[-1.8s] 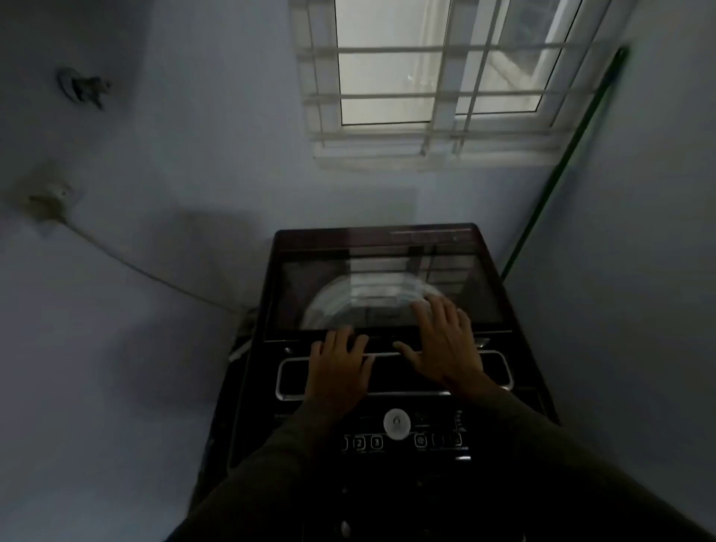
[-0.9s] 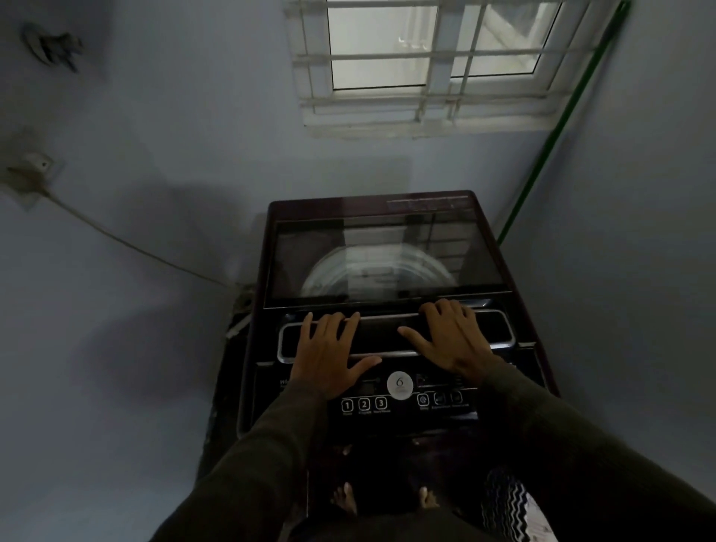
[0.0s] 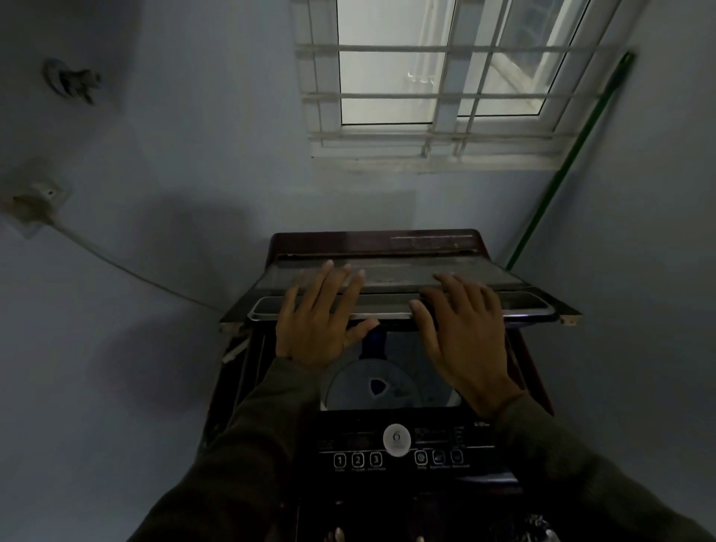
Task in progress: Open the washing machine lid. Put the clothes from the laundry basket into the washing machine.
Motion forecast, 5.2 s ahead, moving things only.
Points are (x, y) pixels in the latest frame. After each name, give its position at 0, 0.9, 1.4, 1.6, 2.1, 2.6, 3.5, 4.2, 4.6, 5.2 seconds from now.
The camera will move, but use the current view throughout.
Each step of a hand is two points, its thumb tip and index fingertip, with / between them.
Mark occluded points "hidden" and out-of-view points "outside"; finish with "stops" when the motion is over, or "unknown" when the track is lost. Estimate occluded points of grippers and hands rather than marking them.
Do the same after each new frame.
glass washing machine lid: (392, 286) (393, 215) (390, 197) (388, 189) (382, 185) (379, 187) (396, 182) stops
left hand: (374, 310)/(354, 267) (372, 193)/(345, 140) (375, 166)/(339, 100) (372, 153)/(339, 91) (377, 131)/(340, 82) (375, 140)/(341, 85) (399, 293)/(391, 263) (602, 481)/(600, 439) outside outside
right hand: (421, 302)/(428, 296) (404, 197)/(439, 142) (387, 149)/(428, 93) (384, 138)/(420, 86) (382, 126)/(409, 80) (378, 134)/(406, 86) (411, 297)/(442, 266) (588, 515)/(631, 499) outside outside

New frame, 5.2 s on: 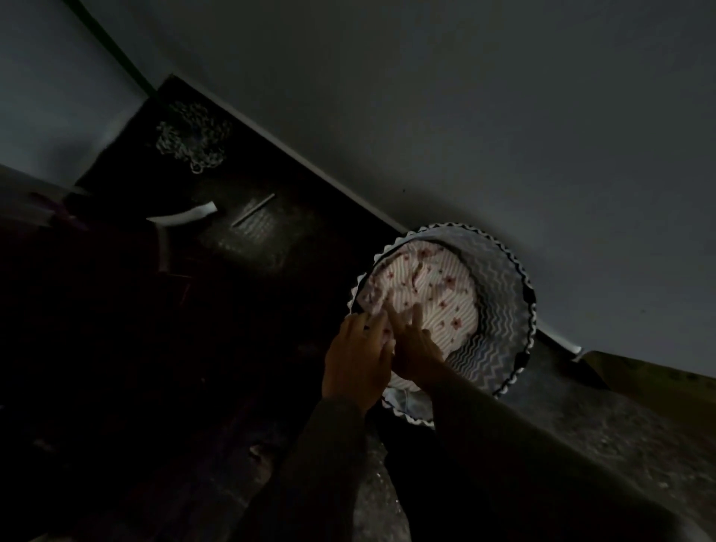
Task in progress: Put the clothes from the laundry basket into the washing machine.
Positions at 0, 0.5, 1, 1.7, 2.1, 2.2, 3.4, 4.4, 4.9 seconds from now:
pink striped garment: (425, 300) (415, 308) (422, 372) (374, 302) (186, 303) hidden hidden outside outside
left hand: (392, 338)/(384, 319) (386, 356)/(378, 329) (423, 395)/(397, 299) (197, 400)/(158, 237) unknown
right hand: (387, 348)/(394, 303) (419, 352)/(422, 350) (449, 425)/(458, 437) (461, 478)/(464, 351) unknown

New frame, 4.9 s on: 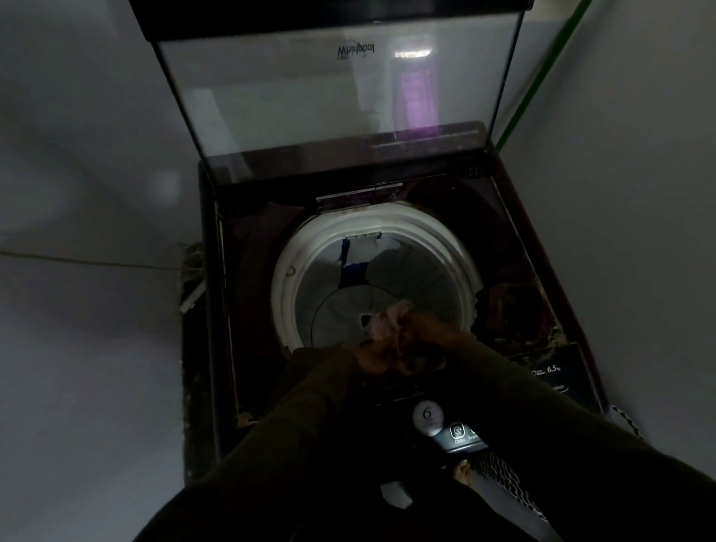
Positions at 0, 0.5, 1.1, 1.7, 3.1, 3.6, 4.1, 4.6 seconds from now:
dark navy garment: (666, 531) (666, 531) (666, 531) (666, 531) (557, 426) (604, 437) (613, 468) outside
right hand: (398, 318)/(400, 309) (409, 330)/(409, 306) (524, 324)/(547, 281) (660, 429)/(689, 399) (550, 442)/(555, 434) (616, 466)/(612, 443) (608, 482)/(644, 458) (704, 467)/outside

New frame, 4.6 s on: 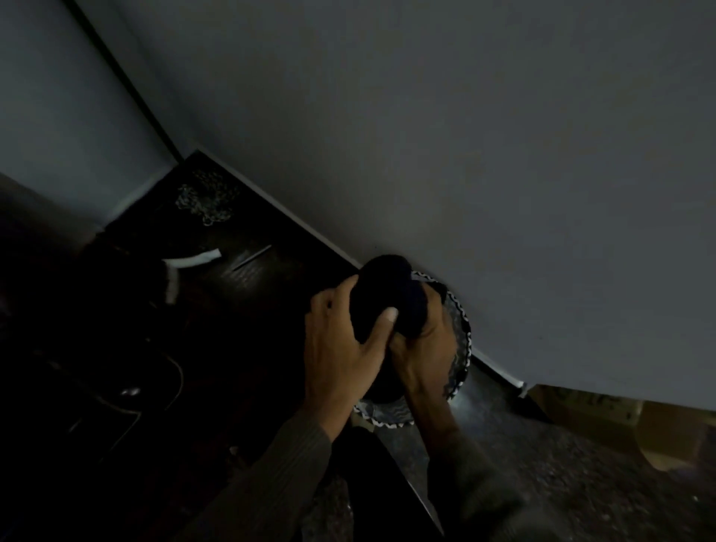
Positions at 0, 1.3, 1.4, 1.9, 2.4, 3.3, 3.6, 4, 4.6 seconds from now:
dark navy garment: (387, 307) outside outside hidden hidden outside outside outside outside
left hand: (396, 315)/(358, 273) outside outside unknown
right hand: (393, 316)/(411, 282) (146, 255)/(102, 191) (57, 204)/outside unknown

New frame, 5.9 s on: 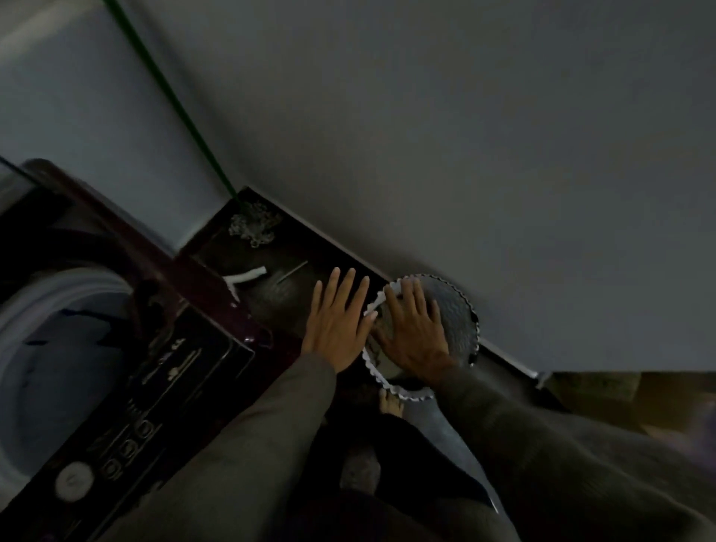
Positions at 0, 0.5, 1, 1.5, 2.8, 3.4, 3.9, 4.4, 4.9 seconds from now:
khaki garment: (386, 358) (386, 358) (386, 358) (403, 330) (403, 298) (387, 267) (360, 253) (343, 253) (245, 196)
left hand: (373, 309)/(364, 276) (402, 324)/(397, 306) (405, 322)/(394, 311) (420, 311)/(395, 313) (389, 291)/(389, 274) (395, 272)/(356, 247) (330, 249)/(345, 243) (279, 253)/(300, 242) (151, 237)/(183, 222)
right hand: (372, 320)/(391, 285) (406, 344)/(426, 321) (405, 344)/(427, 323) (402, 333)/(409, 329) (440, 308)/(441, 297) (378, 322)/(370, 294) (399, 320)/(426, 282) (414, 259)/(418, 246) (267, 214)/(258, 211)

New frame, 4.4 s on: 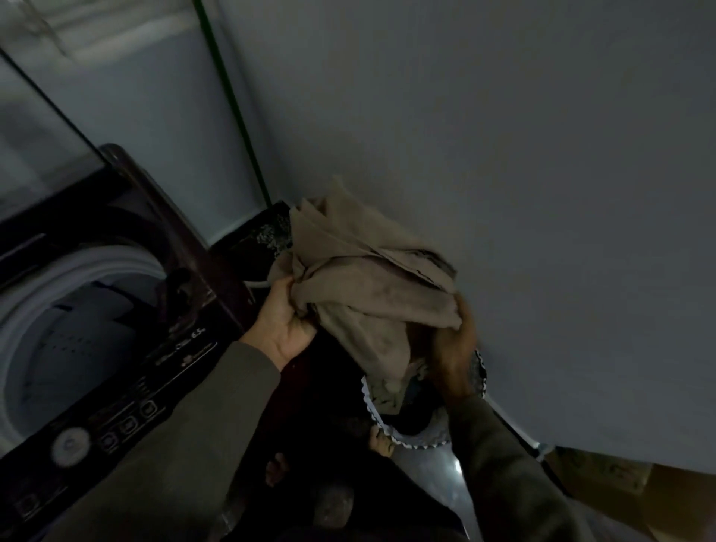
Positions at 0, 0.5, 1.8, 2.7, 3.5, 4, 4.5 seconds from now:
khaki garment: (367, 279) (268, 211) outside outside (58, 335) (115, 356) (119, 363)
left hand: (311, 267)/(334, 260) (208, 230)/(236, 222) outside outside (52, 384)/(41, 368) unknown
right hand: (436, 297)/(441, 286) (314, 229)/(307, 225) outside outside (26, 371)/(89, 333) (117, 383)/(131, 360) (108, 374)/(129, 350)

